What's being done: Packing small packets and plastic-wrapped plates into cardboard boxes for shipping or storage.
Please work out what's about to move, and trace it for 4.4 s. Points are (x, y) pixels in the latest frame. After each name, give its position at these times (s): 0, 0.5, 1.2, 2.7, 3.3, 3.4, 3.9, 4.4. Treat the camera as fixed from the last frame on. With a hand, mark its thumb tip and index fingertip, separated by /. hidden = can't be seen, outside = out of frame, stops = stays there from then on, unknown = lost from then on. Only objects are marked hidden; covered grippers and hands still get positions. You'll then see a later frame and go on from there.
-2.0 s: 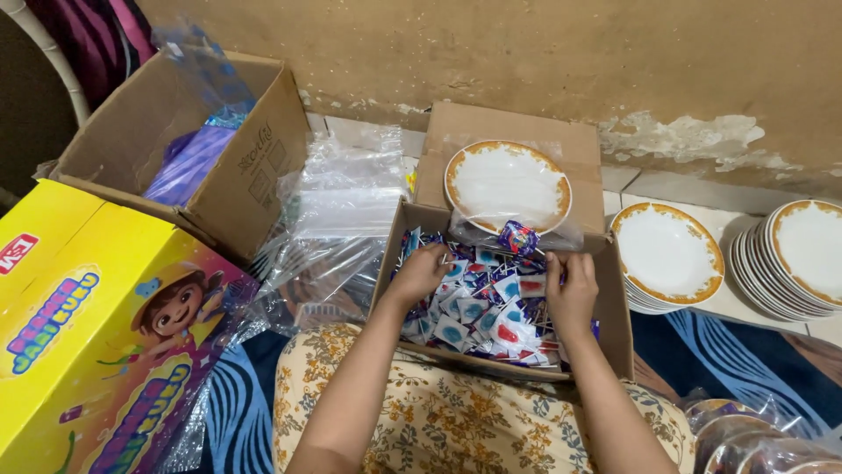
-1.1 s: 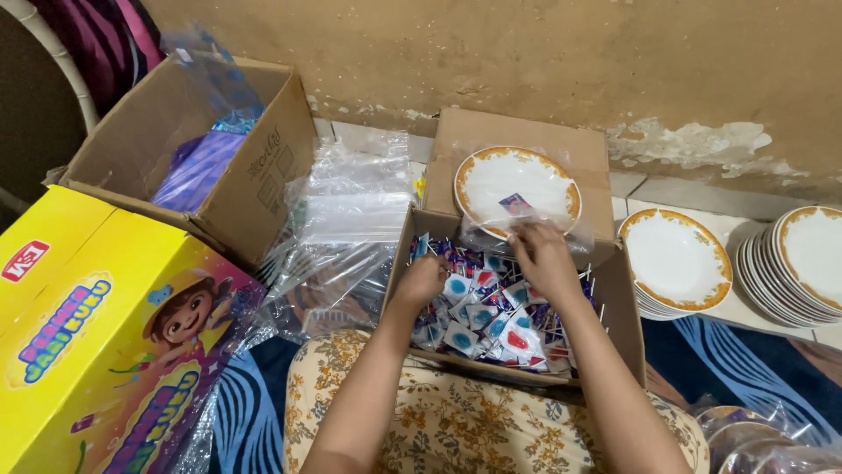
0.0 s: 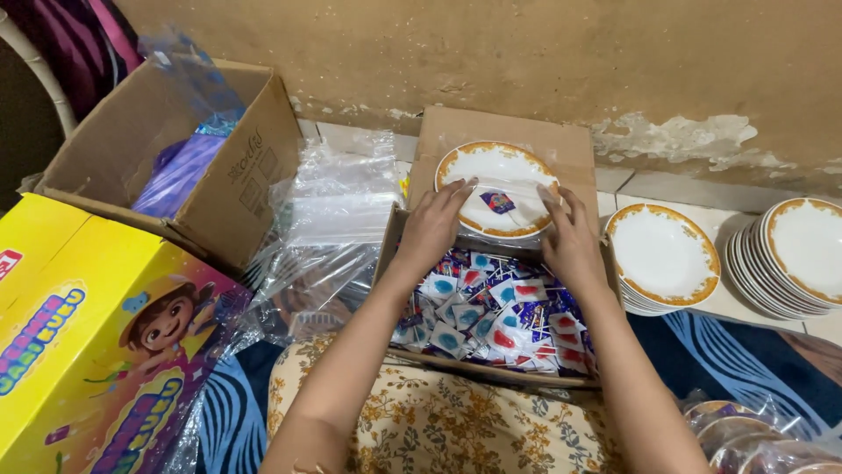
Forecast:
purple lollipop packet: hidden hidden hidden (491, 291) (507, 277) (501, 279) (517, 226) (478, 202)
left hand: (453, 211)/(473, 184) (432, 228)/(434, 233) (432, 270)/(438, 271) (430, 263)/(432, 265) (428, 266)/(428, 265) (428, 269)/(430, 264) (421, 277)/(423, 272) (424, 274)/(426, 270)
right hand: (550, 236)/(541, 194) (516, 270)/(511, 257) (489, 290)/(490, 284) (515, 309)/(515, 304) (517, 302)/(517, 292) (516, 304)/(513, 292) (529, 264)/(531, 268) (476, 219)/(480, 211)

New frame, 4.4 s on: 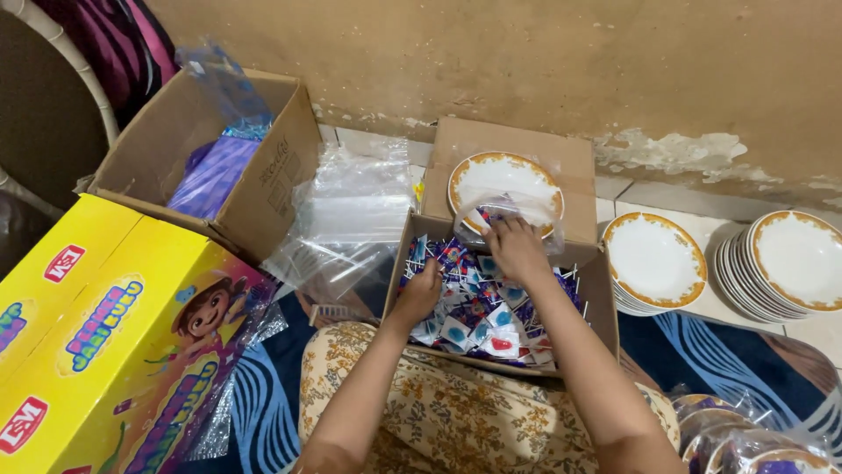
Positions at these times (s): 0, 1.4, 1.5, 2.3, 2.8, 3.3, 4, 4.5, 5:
purple lollipop packet: (489, 215) (500, 181) stops
purple lollipop packet: (451, 254) (487, 223) (485, 217) (476, 195) (480, 184) stops
left hand: (440, 278)/(441, 274) (497, 237)/(474, 231) (506, 250)/(487, 230) (533, 238)/(505, 217) (514, 261)/(533, 260) (465, 344)/(462, 323) (461, 285)/(459, 280) (454, 282)/(454, 271) (450, 280)/(449, 271)
right hand: (488, 230)/(491, 222) (523, 310)/(517, 300) (524, 313)/(519, 303) (524, 316)/(518, 306) (514, 325)/(504, 298) (525, 306)/(524, 293) (531, 304)/(533, 298) (548, 310)/(547, 309) (526, 276)/(519, 278)

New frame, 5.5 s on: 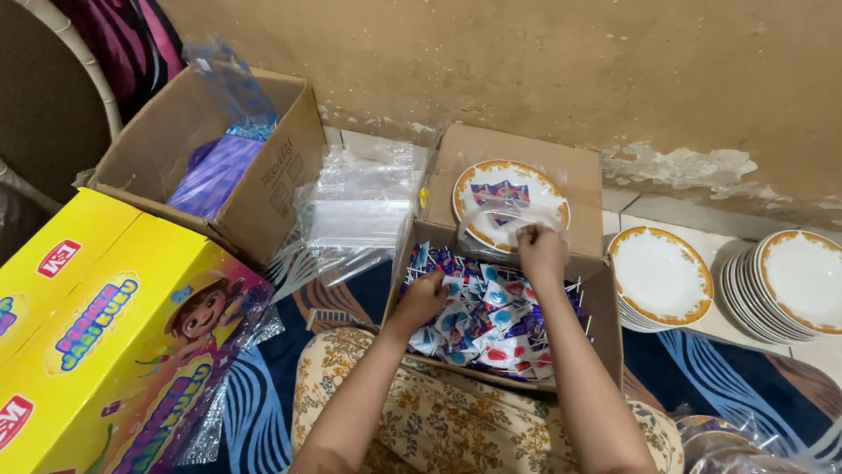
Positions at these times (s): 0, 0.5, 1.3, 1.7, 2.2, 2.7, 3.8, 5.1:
purple lollipop packet: (504, 217) (502, 202) (506, 199) hidden hidden hidden hidden hidden
purple lollipop packet: hidden hidden (511, 244) (514, 209) (522, 194) stops
purple and white lollipop packet: hidden hidden hidden hidden hidden (493, 292) (502, 204) (503, 199)
left hand: (449, 289)/(442, 290) (446, 285)/(447, 281) (453, 304)/(455, 301) (451, 319)/(456, 307) (450, 298)/(454, 281) (456, 284)/(449, 279) (450, 317)/(452, 307) (440, 281)/(449, 264)
right hand: (523, 233)/(524, 237) (506, 225)/(512, 231) (525, 278)/(527, 266) (525, 237)/(522, 224) (516, 259)/(508, 242) (494, 310)/(486, 304) (498, 220)/(497, 222) (511, 319)/(517, 299)

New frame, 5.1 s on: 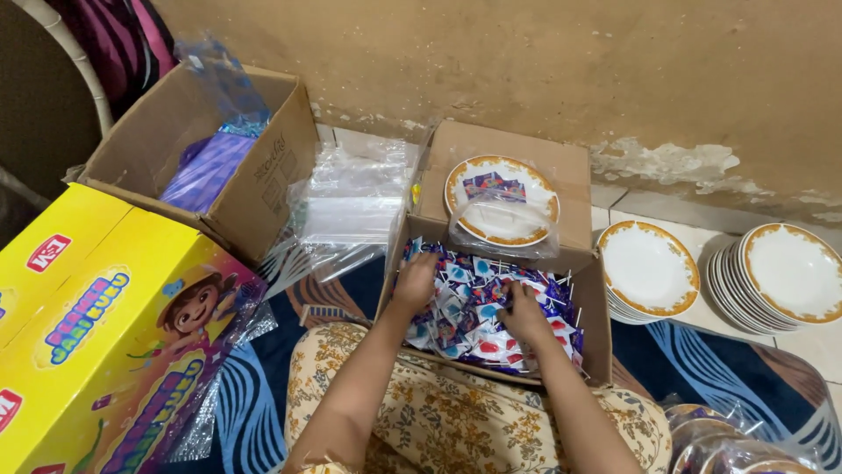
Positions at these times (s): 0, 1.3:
left hand: (431, 278)/(438, 262) (442, 297)/(447, 295)
right hand: (500, 314)/(505, 294) (516, 308)/(512, 305)

